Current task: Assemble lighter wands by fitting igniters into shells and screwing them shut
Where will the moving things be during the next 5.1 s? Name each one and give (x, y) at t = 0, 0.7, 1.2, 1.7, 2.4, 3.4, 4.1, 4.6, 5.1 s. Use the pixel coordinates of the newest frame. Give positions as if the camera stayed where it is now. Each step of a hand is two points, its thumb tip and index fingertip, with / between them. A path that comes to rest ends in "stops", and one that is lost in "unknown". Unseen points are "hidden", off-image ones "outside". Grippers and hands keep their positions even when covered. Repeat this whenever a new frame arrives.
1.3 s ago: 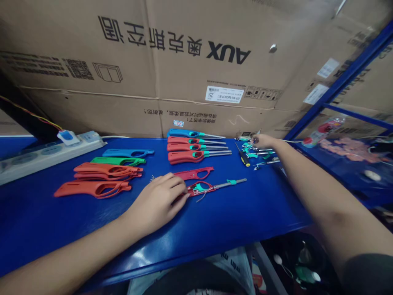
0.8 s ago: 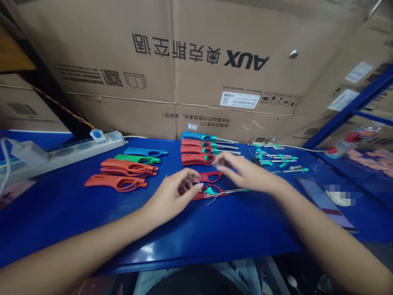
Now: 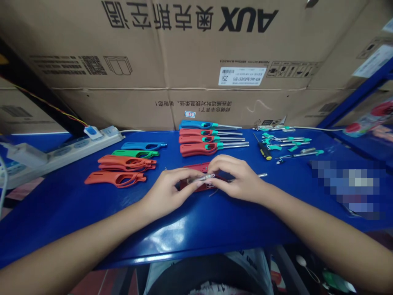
left hand: (203, 184)/(207, 180) (208, 187)/(211, 195) (205, 181)/(198, 180) (203, 181)/(203, 177) (204, 183)/(206, 181) (205, 186)/(208, 186) (204, 181)/(207, 182) (204, 182)/(208, 183) (203, 181)/(206, 180)
right hand: (207, 181)/(209, 179) (215, 177)/(215, 179) (217, 195)/(215, 195) (210, 180)/(214, 180) (211, 178)/(212, 179) (208, 181)/(210, 182) (208, 177)/(211, 178) (207, 177)/(211, 178) (207, 173)/(210, 177)

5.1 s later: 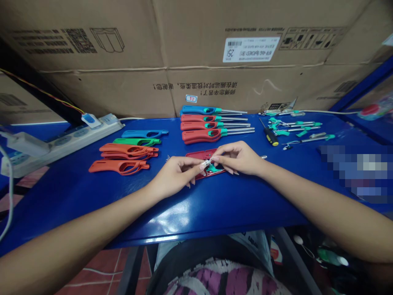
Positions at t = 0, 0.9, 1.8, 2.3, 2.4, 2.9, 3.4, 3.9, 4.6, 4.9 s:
small silver igniter with wire: (205, 165) (205, 172) (204, 172) (205, 171) (205, 171) (207, 171) stops
left hand: (207, 167)/(209, 167) (202, 175)/(204, 173) (201, 173)/(206, 172) (203, 174)/(204, 171) (202, 173)/(205, 170) (198, 178)/(203, 172) (204, 178)/(207, 171) (205, 173)/(211, 168) (203, 174)/(211, 169) (204, 175)/(211, 172)
right hand: (211, 159)/(213, 164) (213, 152)/(215, 157) (219, 175)/(205, 174) (219, 175)/(207, 175) (219, 176)/(207, 175) (218, 174)/(209, 166) (215, 173)/(209, 169) (215, 173)/(213, 168) (224, 172)/(214, 169) (223, 172)/(217, 172)

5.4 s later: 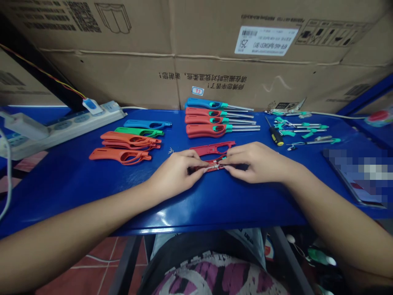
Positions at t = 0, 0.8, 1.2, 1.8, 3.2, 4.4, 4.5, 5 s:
right hand: (228, 167)/(220, 168) (235, 165)/(234, 160) (235, 168)/(235, 166) (235, 166)/(237, 167) (237, 160)/(231, 164) (235, 161)/(234, 165) stops

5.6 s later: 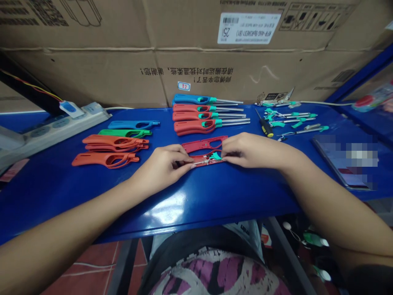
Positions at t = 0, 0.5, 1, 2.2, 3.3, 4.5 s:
red lighter body with metal wand and teal trigger: (212, 158) (209, 162) (207, 163) stops
left hand: (195, 164)/(196, 162) (201, 173)/(210, 165) (199, 172)/(209, 169) stops
right hand: (225, 158)/(224, 164) (219, 164)/(217, 169) (215, 167)/(215, 171) (221, 166)/(214, 171) (215, 167)/(214, 170) (216, 166)/(215, 171)

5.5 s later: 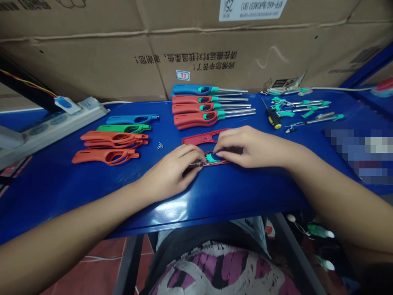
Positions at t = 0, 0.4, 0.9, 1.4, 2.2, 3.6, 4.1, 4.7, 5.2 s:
red lighter body with metal wand and teal trigger: (212, 159) (212, 160) (212, 159) (211, 159) (211, 160) (206, 148) (208, 138) (206, 153) (205, 147)
red lighter cover half-shell: (206, 138) (207, 135) (210, 130) (205, 142) (207, 159) (203, 144) (204, 135) (203, 151) (201, 145)
left hand: (200, 166)/(208, 164) (203, 165)/(208, 160) (192, 159)/(204, 154) (191, 152)/(199, 140) (195, 169)/(198, 160) (196, 157)/(197, 148) (189, 144)/(190, 138) (198, 163)/(198, 152) (194, 156)/(191, 150)
right hand: (221, 155)/(217, 159) (224, 142)/(221, 140) (226, 131)/(226, 130) (215, 137)/(211, 134) (219, 166)/(212, 155) (221, 149)/(219, 149) (226, 139)/(228, 137) (215, 156)/(208, 152) (217, 150)/(210, 147)

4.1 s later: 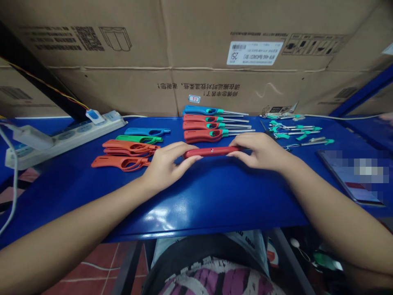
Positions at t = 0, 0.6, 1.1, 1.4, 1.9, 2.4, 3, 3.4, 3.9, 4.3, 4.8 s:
red lighter body with metal wand and teal trigger: (215, 152) (213, 165) (212, 160) (210, 157) (207, 167) (199, 160) (204, 168) (206, 171) (218, 165) (215, 164) (226, 173)
red lighter cover half-shell: (211, 150) (209, 163) (208, 158) (207, 156) (205, 166) (197, 159) (202, 167) (204, 170) (213, 166) (211, 165) (220, 173)
left hand: (199, 157)/(199, 151) (205, 174)/(205, 164) (202, 167)/(198, 162) (202, 167)/(201, 160) (206, 173)/(204, 167) (200, 164)/(199, 159) (207, 168)/(200, 181) (208, 178)/(209, 170) (203, 174)/(206, 157) (200, 176)/(207, 161) (207, 184)/(213, 172)
right hand: (230, 154)/(231, 153) (220, 168)/(213, 165) (222, 163)/(215, 161) (225, 156)/(220, 156) (212, 170)/(210, 165) (233, 151)/(231, 151) (222, 164)/(215, 163) (220, 170)/(223, 171) (244, 158)/(243, 155) (265, 140)/(269, 133) unknown

